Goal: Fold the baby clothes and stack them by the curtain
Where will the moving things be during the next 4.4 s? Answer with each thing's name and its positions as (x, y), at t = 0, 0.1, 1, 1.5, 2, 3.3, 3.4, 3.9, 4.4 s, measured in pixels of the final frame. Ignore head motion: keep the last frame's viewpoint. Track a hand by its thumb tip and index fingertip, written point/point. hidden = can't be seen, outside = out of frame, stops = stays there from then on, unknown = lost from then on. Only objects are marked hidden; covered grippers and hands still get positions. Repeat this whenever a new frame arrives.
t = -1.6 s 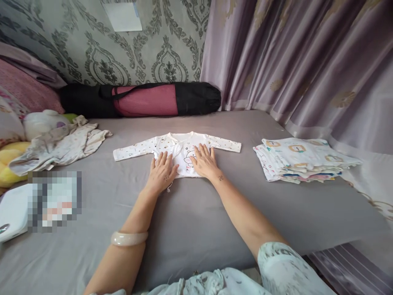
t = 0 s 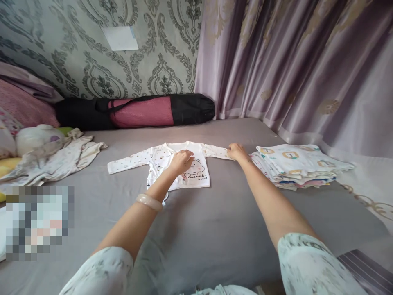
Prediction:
left hand: (193, 157)/(194, 156) (196, 154)/(198, 152) (204, 156)/(202, 146) (201, 156)/(196, 143) (175, 165)/(169, 158) (169, 167)/(163, 158) stops
right hand: (229, 151)/(228, 148) (230, 152)/(230, 149) (215, 130)/(215, 130) (199, 136)/(197, 135) (174, 145)/(176, 144) (181, 151)/(184, 144) (181, 152)/(184, 145) (169, 153)/(171, 146) (168, 155)/(169, 146)

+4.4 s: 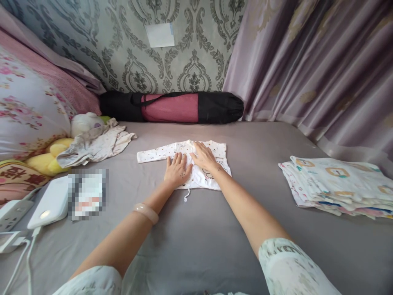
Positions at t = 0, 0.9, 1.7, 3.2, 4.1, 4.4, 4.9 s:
left hand: (191, 165)/(186, 155) (190, 165)/(186, 155) (191, 165)/(185, 155) (139, 146)/(138, 145) (143, 135)/(143, 136) (160, 130)/(162, 132) (181, 136)/(184, 136)
right hand: (192, 153)/(192, 144) (196, 152)/(194, 154) (211, 148)/(221, 143) (171, 150)/(175, 143) (165, 153)/(173, 143) (184, 138)/(182, 137) (204, 137)/(195, 141)

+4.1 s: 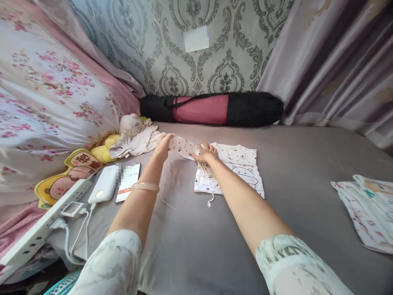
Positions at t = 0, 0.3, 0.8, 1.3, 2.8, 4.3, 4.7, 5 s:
left hand: (173, 136)/(173, 137) (189, 132)/(190, 135) (209, 139)/(212, 139) (205, 162)/(207, 149) (220, 153)/(218, 146) (218, 152)/(212, 145) (226, 154)/(221, 147) (226, 158)/(221, 147)
right hand: (191, 155)/(199, 145) (211, 141)/(209, 140) (233, 142)/(222, 145) (236, 153)/(234, 152) (225, 154)/(226, 147) (240, 153)/(246, 148) (231, 154)/(233, 148) (232, 158)/(234, 149)

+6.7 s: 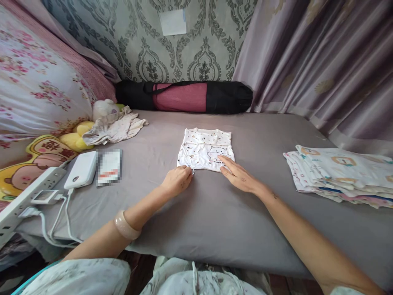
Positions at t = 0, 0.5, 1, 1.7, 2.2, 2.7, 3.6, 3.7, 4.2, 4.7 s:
white patterned baby shirt: (206, 150) (207, 150) (206, 150) (207, 148) (208, 161) (210, 153) (210, 151) stops
left hand: (192, 173)/(191, 176) (185, 171)/(187, 168) unknown
right hand: (221, 169)/(216, 156) (231, 173)/(226, 172) (237, 173)/(223, 169) (238, 167)/(223, 165) (244, 183)/(231, 180) (238, 152)/(232, 147) (231, 144)/(230, 143) (231, 144)/(231, 143) (233, 144)/(232, 144) (213, 148)/(211, 137)

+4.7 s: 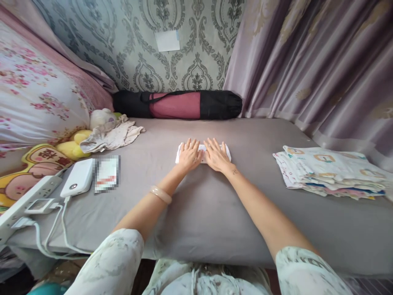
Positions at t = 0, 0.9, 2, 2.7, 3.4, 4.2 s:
left hand: (200, 150)/(199, 141) (200, 154)/(199, 148) (198, 152)/(194, 146) (191, 153)/(186, 146) (194, 153)/(190, 146) (201, 155)/(199, 147)
right hand: (207, 151)/(206, 141) (203, 155)/(200, 149) (205, 154)/(205, 147) (216, 153)/(219, 146) (213, 153)/(216, 146) unknown

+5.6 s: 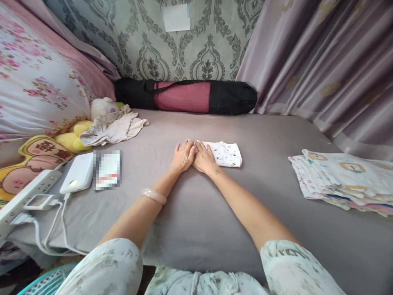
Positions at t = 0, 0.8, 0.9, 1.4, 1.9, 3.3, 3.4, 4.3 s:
white patterned baby shirt: (212, 154) (212, 154) (212, 154) (212, 154) (212, 154) (215, 143) (215, 134) (211, 150)
left hand: (193, 148)/(195, 143) (199, 154)/(201, 147) (199, 154)/(200, 147) (199, 154)/(198, 146) (198, 149)/(196, 143) (193, 131)/(193, 131) (191, 125)/(192, 124) (205, 148)/(206, 138)
right hand: (192, 155)/(192, 144) (202, 154)/(202, 146) (203, 154)/(202, 145) (214, 151)/(216, 145) (222, 149)/(228, 144) (242, 139)/(238, 135) (246, 135)/(239, 132) (216, 147)/(214, 136)

